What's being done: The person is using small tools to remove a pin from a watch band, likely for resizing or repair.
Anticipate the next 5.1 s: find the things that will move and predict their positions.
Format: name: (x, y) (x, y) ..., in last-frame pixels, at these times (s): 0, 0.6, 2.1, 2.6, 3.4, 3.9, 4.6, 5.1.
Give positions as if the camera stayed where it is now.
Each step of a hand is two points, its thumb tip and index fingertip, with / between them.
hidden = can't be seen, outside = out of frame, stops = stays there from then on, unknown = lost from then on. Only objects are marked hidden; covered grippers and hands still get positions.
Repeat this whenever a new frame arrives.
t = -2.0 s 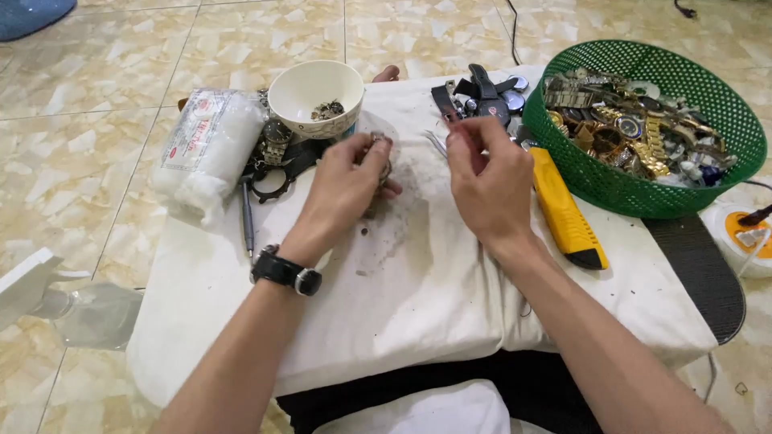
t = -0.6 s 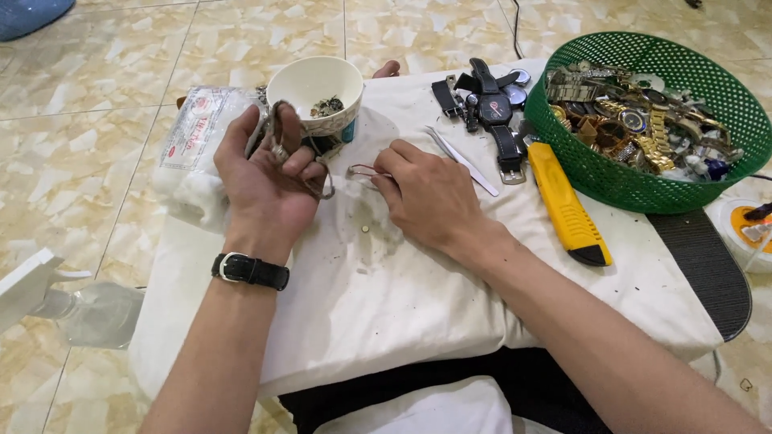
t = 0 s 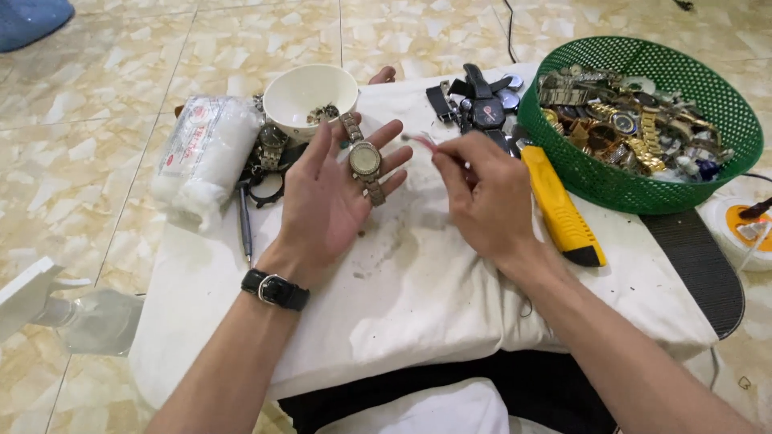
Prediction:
silver metal-band wristwatch: (365, 160) (382, 173) (382, 177) (383, 174) (388, 169) (376, 173) (381, 166) (372, 161)
pink tweezers: (429, 146) (410, 168) (406, 177) (404, 176) (407, 172) (391, 189) (409, 173) (411, 180)
left hand: (320, 122)/(359, 114) (366, 152)/(393, 143) (374, 155)/(382, 150) (365, 149)/(390, 148) (365, 146)/(402, 146) (351, 147)/(389, 139) (322, 129)/(387, 127) (316, 124)/(380, 125)
right hand: (441, 160)/(438, 156) (416, 171)/(409, 172) (415, 180)/(406, 180) (411, 178)/(407, 181) (411, 176)/(406, 175) (400, 193)/(395, 194) (414, 176)/(408, 176) (422, 188)/(420, 191)

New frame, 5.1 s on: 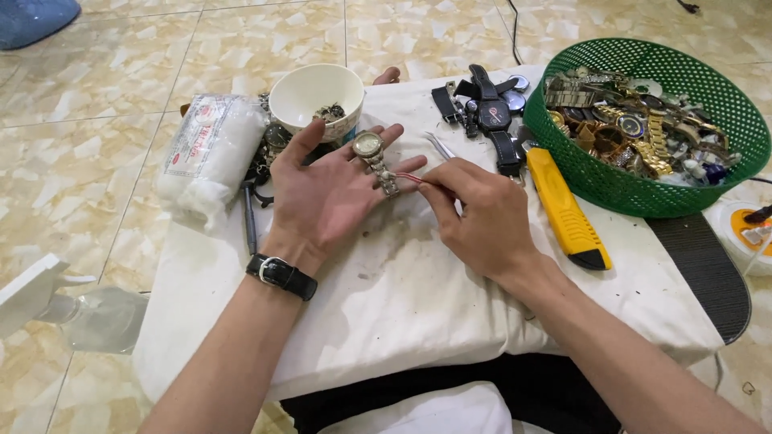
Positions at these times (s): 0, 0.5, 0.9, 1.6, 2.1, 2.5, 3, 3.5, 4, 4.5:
left hand: (320, 123)/(383, 125) (313, 119)/(383, 126) (310, 118)/(381, 126) (307, 117)/(378, 121) (304, 117)/(383, 115) (305, 114)/(385, 110) (297, 109)/(380, 93) (302, 107)/(381, 80) (296, 109)/(378, 94) (291, 111)/(376, 104)
right hand: (425, 187)/(423, 190) (423, 189)/(422, 191) (425, 195)/(423, 194) (421, 189)/(419, 189) (425, 194)/(424, 197) (424, 191)/(420, 191) (422, 196)/(405, 180) (429, 194)/(398, 168) (429, 200)/(400, 175) (428, 193)/(397, 169)

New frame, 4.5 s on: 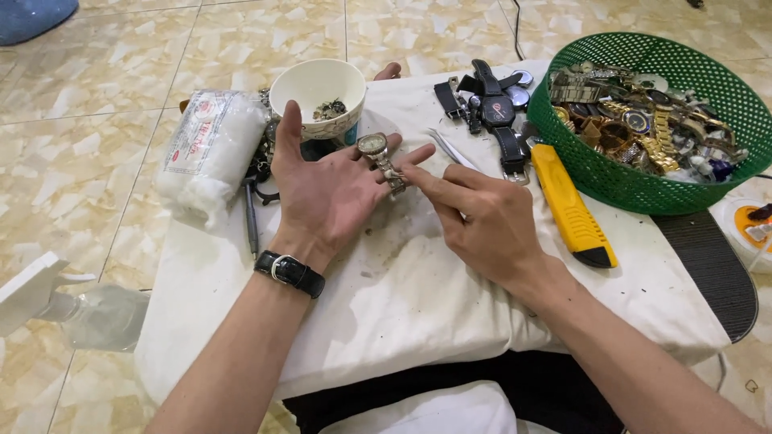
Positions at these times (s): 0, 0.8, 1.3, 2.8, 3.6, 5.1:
left hand: (294, 106)/(378, 99) (296, 104)/(380, 81) (276, 108)/(374, 122) (295, 114)/(383, 121) (360, 132)/(384, 137) (364, 135)/(415, 136)
right hand: (431, 190)/(400, 165) (426, 197)/(396, 172) (431, 196)/(400, 174) (423, 187)/(392, 157) (417, 189)/(381, 157) (416, 169)/(382, 146)

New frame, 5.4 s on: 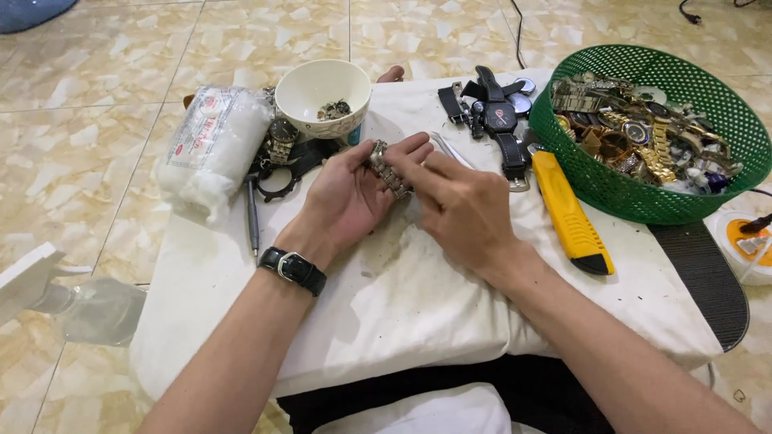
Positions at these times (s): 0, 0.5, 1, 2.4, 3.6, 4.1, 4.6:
left hand: (369, 136)/(417, 135) (369, 139)/(414, 134) (349, 121)/(401, 141) (320, 105)/(404, 119) (318, 115)/(399, 135) (314, 107)/(407, 111) (308, 105)/(396, 108)
right hand: (417, 176)/(387, 159) (418, 178)/(384, 156) (428, 189)/(403, 171) (434, 206)/(402, 178) (459, 231)/(413, 188) (441, 204)/(408, 181) (451, 224)/(411, 188)

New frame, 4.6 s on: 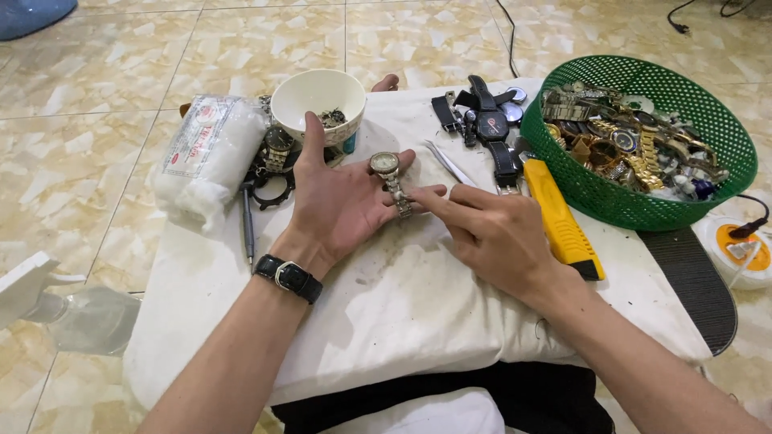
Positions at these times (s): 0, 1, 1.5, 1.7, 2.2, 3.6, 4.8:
silver metal-band wristwatch: (391, 177) (386, 176) (389, 175) (392, 177) (393, 177) (391, 178) (373, 167)
pink tweezers: hidden hidden (413, 190) (411, 188) (412, 190) (412, 191) (430, 178)
left hand: (308, 111)/(395, 113) (308, 108)/(385, 80) (384, 191)/(394, 158) (393, 177)/(392, 153) (387, 185)/(405, 158) (334, 120)/(401, 111) (371, 160)/(377, 140)
right hand: (449, 229)/(410, 193) (447, 227)/(407, 192) (434, 201)/(405, 178) (435, 203)/(408, 177) (431, 201)/(403, 178) (430, 207)/(409, 184) (450, 171)/(451, 151)

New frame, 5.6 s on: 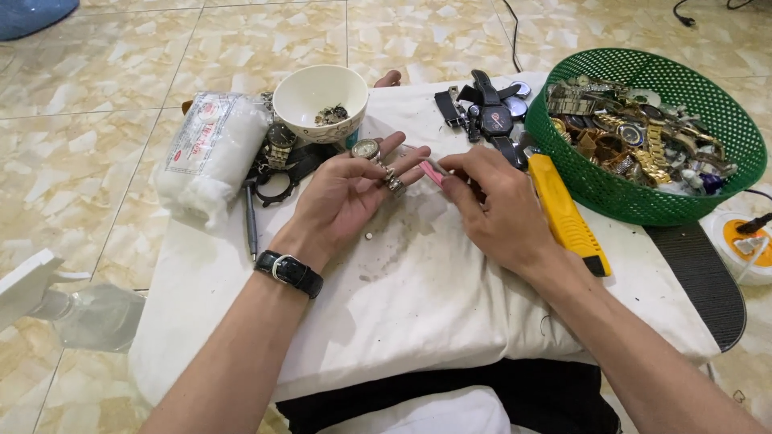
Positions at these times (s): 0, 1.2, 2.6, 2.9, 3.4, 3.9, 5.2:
silver curved tweezers: (443, 169) (416, 173) (415, 178) (416, 178) (410, 170) (412, 172) (417, 181)
left hand: (381, 179)/(382, 144) (380, 178)/(387, 143) (355, 120)/(390, 86) (348, 118)/(396, 91) (353, 119)/(396, 83) (325, 113)/(397, 78) (322, 118)/(390, 85)
right hand: (451, 175)/(439, 163) (432, 178)/(424, 168) (430, 183)/(422, 172) (431, 186)/(422, 169) (423, 174)/(414, 174) (433, 176)/(417, 169) (439, 187)/(430, 177)

